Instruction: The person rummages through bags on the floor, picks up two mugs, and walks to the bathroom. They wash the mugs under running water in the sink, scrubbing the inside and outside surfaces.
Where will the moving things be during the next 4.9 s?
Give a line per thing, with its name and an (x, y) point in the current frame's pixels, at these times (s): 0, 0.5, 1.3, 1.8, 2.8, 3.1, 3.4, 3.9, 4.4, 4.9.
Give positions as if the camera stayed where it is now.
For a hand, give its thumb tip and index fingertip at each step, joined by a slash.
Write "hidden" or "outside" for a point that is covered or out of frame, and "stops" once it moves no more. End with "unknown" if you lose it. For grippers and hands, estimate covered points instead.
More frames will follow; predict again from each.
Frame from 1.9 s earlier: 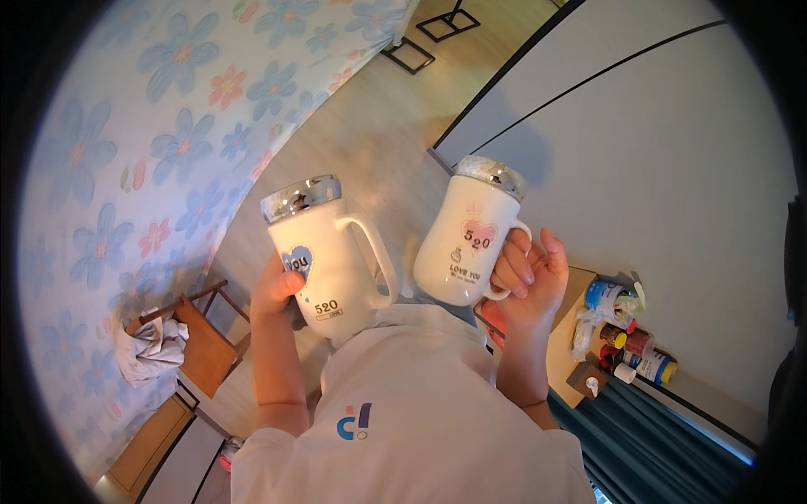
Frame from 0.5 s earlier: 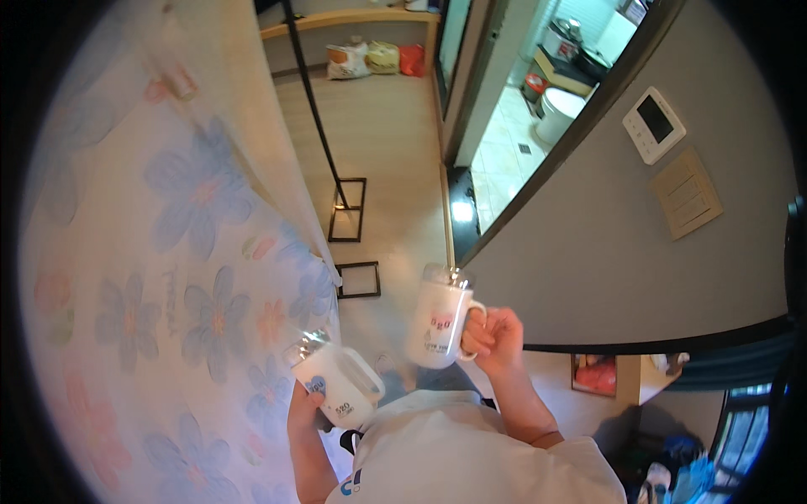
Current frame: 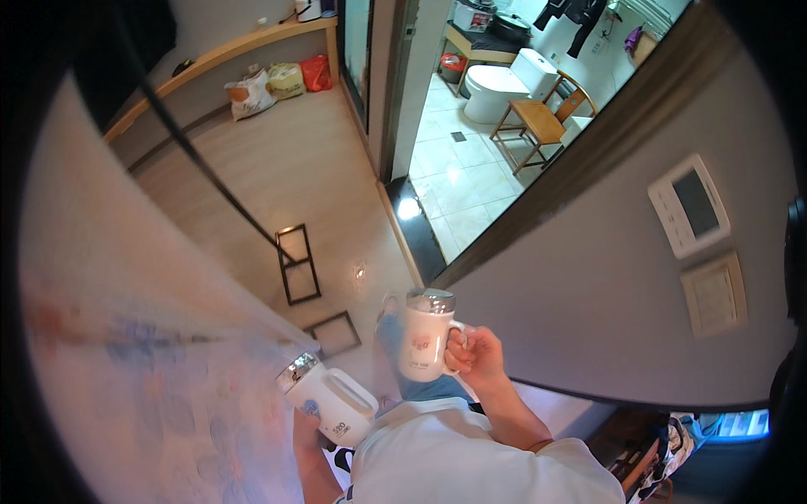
white mug with blue heart: (330, 403) (318, 223) (400, 77) (434, 74) (433, 67) (432, 67) (433, 68) (433, 68) (431, 69) (428, 64)
white mug with pink heart: (426, 335) (411, 185) (468, 92) (477, 104) (476, 105) (475, 107) (474, 107) stops
chrome mug lid: (298, 372) (306, 191) (419, 66) (456, 66) (454, 60) (454, 59) (455, 60) (455, 59) stops
left hand: (308, 412)/(307, 382) (296, 213)/(313, 215) (393, 62)/(410, 82) (429, 65)/(441, 80) (430, 54)/(441, 76) (429, 58)/(440, 74) (430, 59)/(439, 76) (429, 59)/(439, 75) (427, 60)/(437, 77) (422, 52)/(437, 73)
right hand: (470, 329)/(463, 341) (442, 189)/(441, 201) (498, 103)/(486, 100) (495, 108)/(485, 111) (499, 111)/(489, 110) (499, 111)/(488, 110) (499, 110)/(487, 110) (497, 111)/(487, 111) (497, 110)/(485, 109) (491, 108)/(481, 107)

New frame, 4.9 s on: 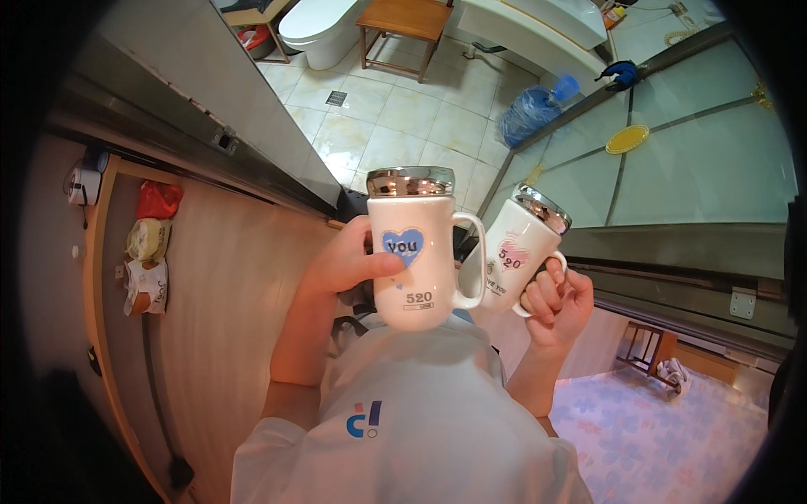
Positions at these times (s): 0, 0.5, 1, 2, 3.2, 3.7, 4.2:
white mug with blue heart: (412, 253) (412, 257) (419, 258) (426, 188) outside outside outside
white mug with pink heart: (517, 252) (493, 238) (402, 216) (510, 144) outside (586, 11) (587, 16)
chrome mug lid: (411, 183) (408, 187) (413, 207) (417, 145) outside outside outside
left hand: (397, 264)/(419, 230) (403, 268)/(417, 237) (419, 270)/(410, 256) (424, 189)/(423, 174) outside outside outside
right hand: (573, 269)/(562, 280) (543, 262)/(528, 260) (490, 217)/(469, 217) (495, 169)/(493, 184) (557, 24)/(557, 28) (569, 26)/(569, 31) (569, 29)/(567, 34)

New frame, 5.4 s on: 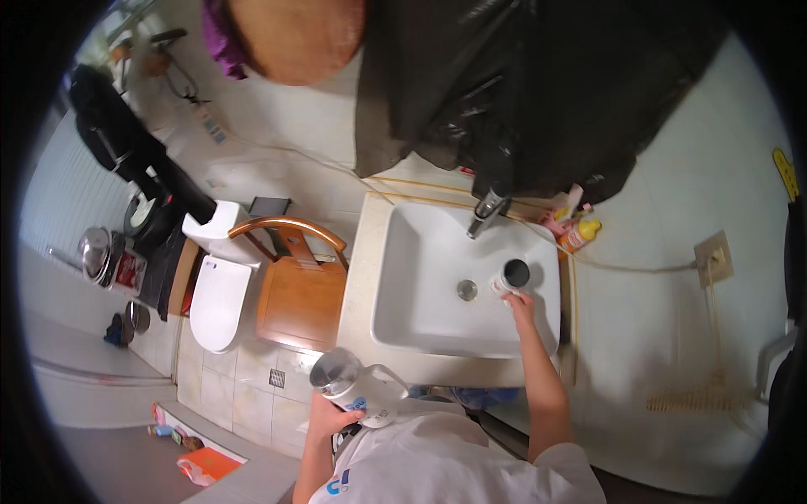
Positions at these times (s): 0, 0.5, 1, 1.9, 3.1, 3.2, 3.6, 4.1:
white mug with blue heart: (358, 391) (373, 384) (350, 387) (449, 357) (470, 315) (477, 315) (497, 327) (489, 333)
chrome mug lid: (335, 372) (355, 360) (331, 366) (459, 348) (473, 308) (481, 308) (504, 320) (496, 326)
round wooden cutting board: (296, 28) (296, 28) (296, 28) (296, 28) (296, 28) (296, 28) (302, 10) (300, 9)
left hand: (367, 411)/(356, 377) (381, 404)/(372, 377) (361, 405)/(352, 382) (449, 383)/(432, 342) (327, 249)/(323, 243) (309, 179)/(310, 177) (282, 70)/(303, 67) (286, 63)/(303, 59)
right hand: (507, 296)/(505, 296) (498, 300)/(503, 292) (471, 298)/(473, 289) (472, 360)/(467, 355) (483, 333)/(491, 339) (489, 336)/(496, 343) (505, 352)/(509, 353) (500, 360)/(504, 363)

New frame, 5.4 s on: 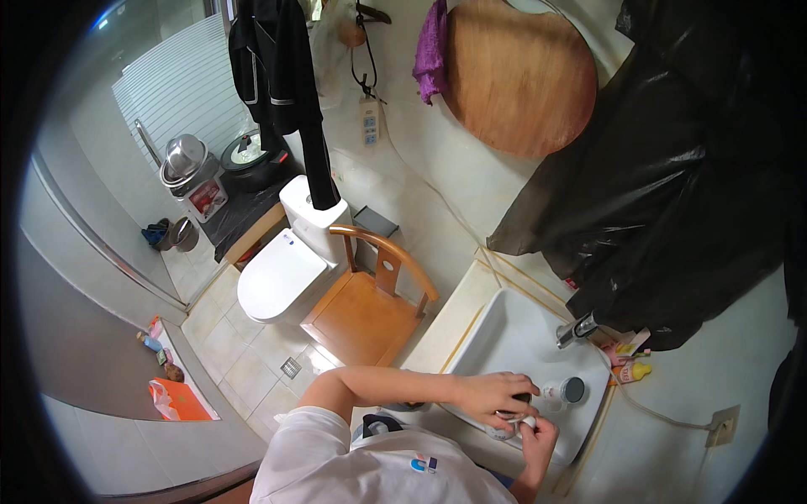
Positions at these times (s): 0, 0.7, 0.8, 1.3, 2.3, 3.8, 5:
white mug with blue heart: (507, 417) (488, 417) (491, 414) (522, 465) (529, 459) (526, 380) (529, 382)
chrome mug lid: (516, 403) (481, 410) (477, 406) (416, 344) (429, 353) hidden (436, 352)
left hand: (510, 432)/(533, 413) (486, 430)/(507, 392) (482, 425)/(497, 389) (420, 357)/(419, 326) (425, 366)/(434, 337) (573, 325)/(583, 322) (524, 363)/(521, 370)
right hand: (522, 425)/(526, 428) (491, 436)/(509, 444) (491, 438)/(510, 446) (517, 479)/(536, 486) (518, 472)/(553, 501) (528, 381)/(527, 385) (535, 373)/(539, 391)

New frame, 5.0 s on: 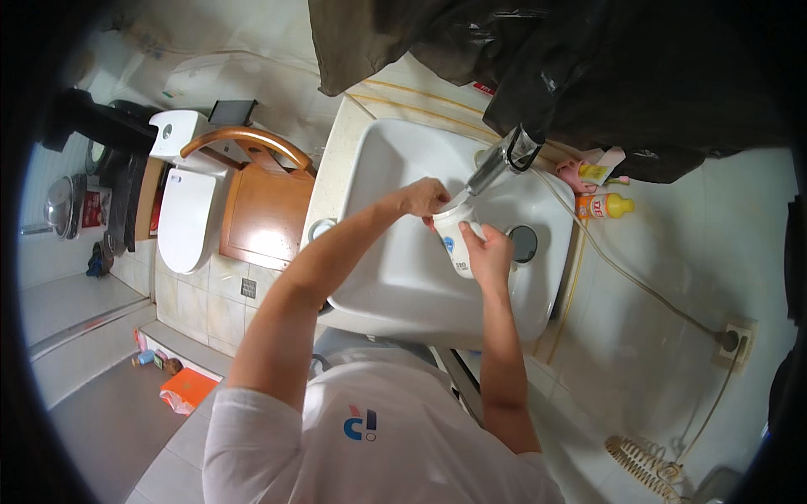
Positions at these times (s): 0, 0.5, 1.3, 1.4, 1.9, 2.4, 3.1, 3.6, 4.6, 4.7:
white mug with blue heart: (460, 237) (448, 256) (437, 246) (435, 246) (425, 231) (434, 231) (439, 238) (439, 225) (464, 275) (484, 275)
left hand: (447, 211)/(447, 219) (463, 225)/(455, 222) (463, 206)/(445, 210) (462, 203)/(445, 209) (440, 230)/(434, 205) (432, 253)/(436, 220) (429, 265)/(429, 225) (435, 243)/(440, 217) (472, 278)/(478, 277) (470, 283)/(479, 270)
right hand: (462, 226)/(476, 248) (454, 230)/(459, 246) (451, 224)/(455, 235) (446, 227)/(451, 236) (462, 218)/(464, 243) (445, 213)/(442, 217) (450, 226)/(444, 219) (450, 208)/(449, 204) (490, 260)/(494, 274) (510, 270)/(518, 282)

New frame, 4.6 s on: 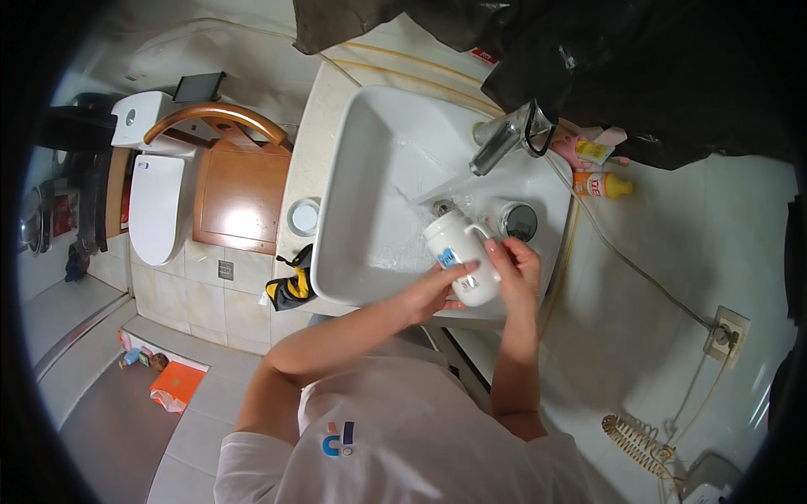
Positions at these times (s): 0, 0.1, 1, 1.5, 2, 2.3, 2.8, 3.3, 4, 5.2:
white mug with blue heart: (462, 258) (485, 260) (509, 277) (441, 212) (423, 210) (403, 230) (415, 222) (401, 229) (430, 212) (402, 211)
white mug with pink heart: (512, 220) (512, 220) (512, 220) (512, 220) (512, 220) (508, 219) (525, 206) stops
left hand: (471, 263)/(475, 258) (471, 270)/(477, 252) (449, 284)/(486, 240) (423, 186)/(426, 190) (399, 204)/(411, 196) (387, 216)/(396, 202) (398, 209)/(408, 193) (387, 215)/(399, 197) (438, 170)/(432, 169) (426, 174)/(407, 175)
right hand: (490, 243)/(494, 257) (513, 255)/(520, 267) (523, 311)/(560, 319) (448, 224)/(464, 233) (435, 218)/(455, 226) (489, 232)/(535, 221) (466, 230)/(485, 220) (428, 218)/(432, 216) (425, 213)/(428, 195) (402, 223)/(430, 197)

